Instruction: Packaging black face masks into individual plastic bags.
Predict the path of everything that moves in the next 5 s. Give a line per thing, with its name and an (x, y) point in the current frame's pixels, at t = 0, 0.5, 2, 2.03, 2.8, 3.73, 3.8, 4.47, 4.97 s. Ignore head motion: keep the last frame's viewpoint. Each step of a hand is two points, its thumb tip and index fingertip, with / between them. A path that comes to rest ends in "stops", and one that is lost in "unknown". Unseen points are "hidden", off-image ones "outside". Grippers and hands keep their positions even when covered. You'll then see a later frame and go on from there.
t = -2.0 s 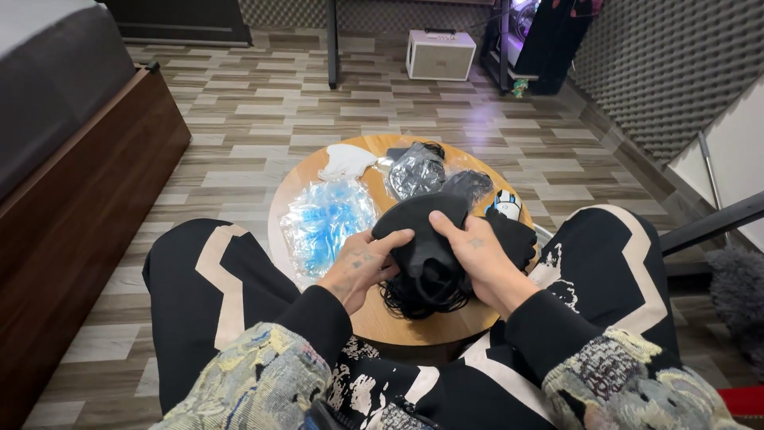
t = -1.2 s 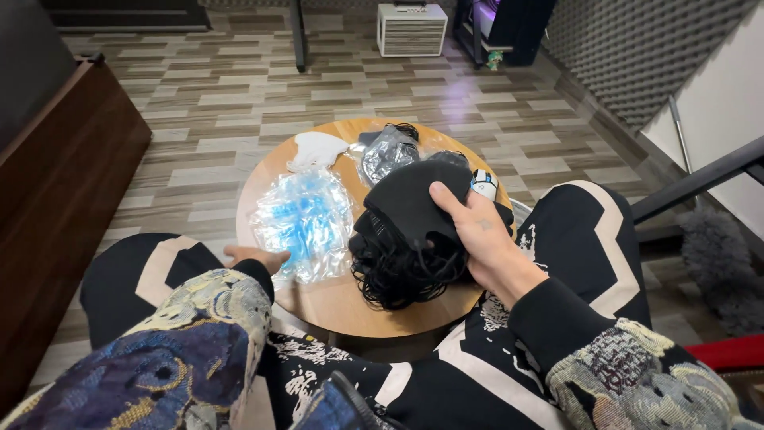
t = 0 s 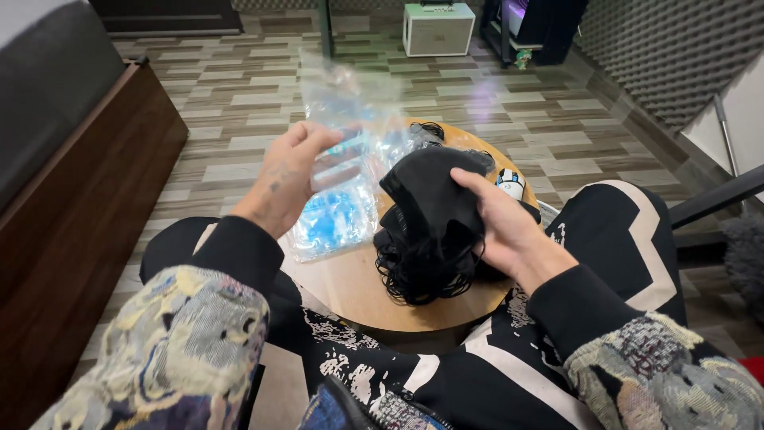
small stack of black face masks: (434, 193) (431, 211) (468, 141) (468, 146) (436, 220) (435, 199) (435, 200) (436, 203) (390, 129)
clear plastic bag: (352, 125) (356, 168) (418, 226) (418, 229) (422, 235) (429, 197) (432, 200) (440, 201) (392, 114)
left hand: (341, 131)/(327, 140) (365, 157)/(369, 158) (418, 197)/(414, 172) (421, 199)/(417, 175) (431, 206)/(429, 191) (415, 194)/(400, 186) (421, 198)/(408, 190) (432, 195)/(418, 200) (388, 133)/(378, 148)
right hand: (452, 167)/(438, 180) (439, 181)/(438, 193) (459, 123)/(462, 122) (455, 129)/(458, 127) (463, 213)/(462, 218) (463, 187)/(458, 193) (454, 186)/(450, 194) (459, 178)/(455, 194) (493, 194)/(473, 189)

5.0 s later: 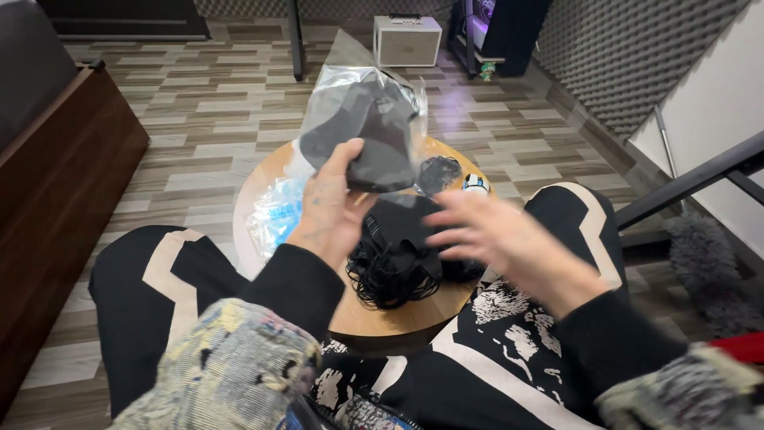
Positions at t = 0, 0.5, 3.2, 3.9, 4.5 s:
small stack of black face masks: (364, 134) (429, 109) hidden hidden hidden
clear plastic bag: (364, 119) (427, 101) hidden hidden hidden
left hand: (362, 137)/(353, 152) (408, 130)/(410, 144) (283, 191)/(289, 187) (329, 224)/(335, 224) (340, 218)/(340, 220)
right hand: (461, 196)/(444, 192) (477, 142)/(470, 154) (709, 417)/(711, 411) (425, 205)/(431, 178) (430, 181)/(431, 176)

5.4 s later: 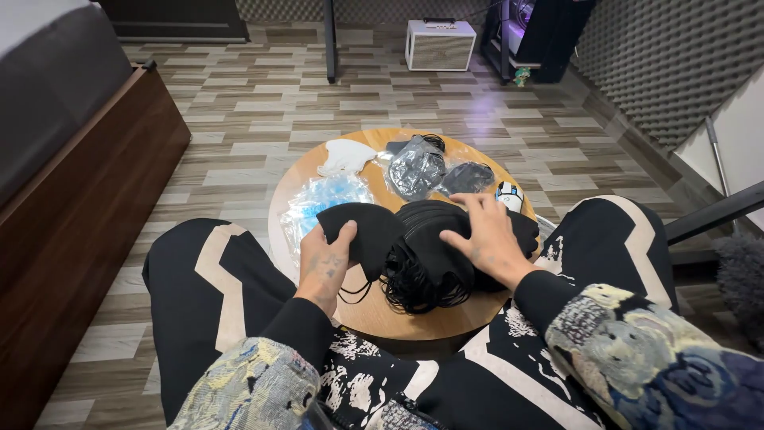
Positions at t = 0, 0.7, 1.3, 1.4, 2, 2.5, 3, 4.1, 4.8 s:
black face mask: (362, 233) (371, 237) (372, 235) (369, 231) (370, 210) hidden hidden hidden hidden
black face mask: (432, 229) (432, 229) (446, 225) (460, 212) (397, 243) (399, 240) (406, 239) (361, 223) (362, 225)
left hand: (355, 219)/(350, 220) (360, 224)/(355, 222) (357, 218)/(361, 220) (356, 216)/(360, 219) (376, 222)/(384, 226) (373, 213)/(382, 217) (367, 206)/(372, 198) (352, 214)/(358, 225) (354, 215)/(361, 226)
right hand: (445, 236)/(452, 202) (449, 228)/(456, 212) (467, 200)/(467, 196) (484, 189)/(481, 184) (406, 215)/(409, 207) (407, 207)/(409, 207) (424, 207)/(413, 215) (438, 235)/(444, 207) (445, 211)/(451, 203)

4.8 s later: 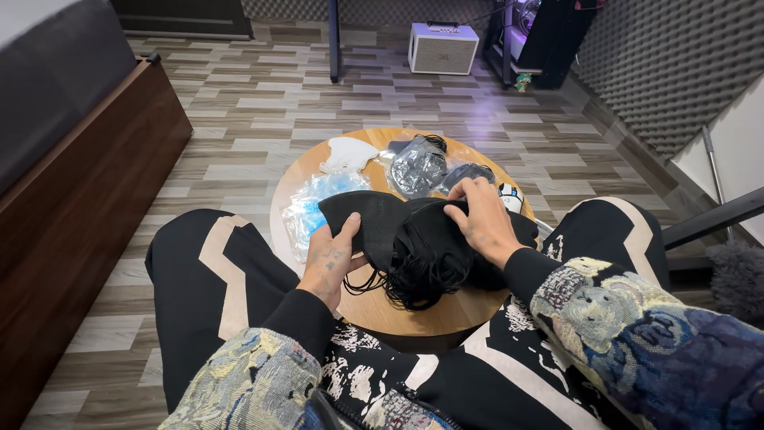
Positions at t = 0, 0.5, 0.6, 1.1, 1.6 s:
black face mask: (364, 221) (362, 219) (363, 218) (365, 199) hidden
black face mask: (434, 226) (455, 210) (468, 197) (394, 238) (400, 236)
left hand: (357, 211)/(363, 223) (356, 211)/(364, 222) (355, 210)/(362, 220) (373, 216)/(378, 226) (366, 203)/(393, 225)
right hand: (447, 210)/(453, 202) (469, 185)/(471, 180) (484, 172)/(487, 168) (405, 211)/(411, 210) (406, 205)/(415, 199)

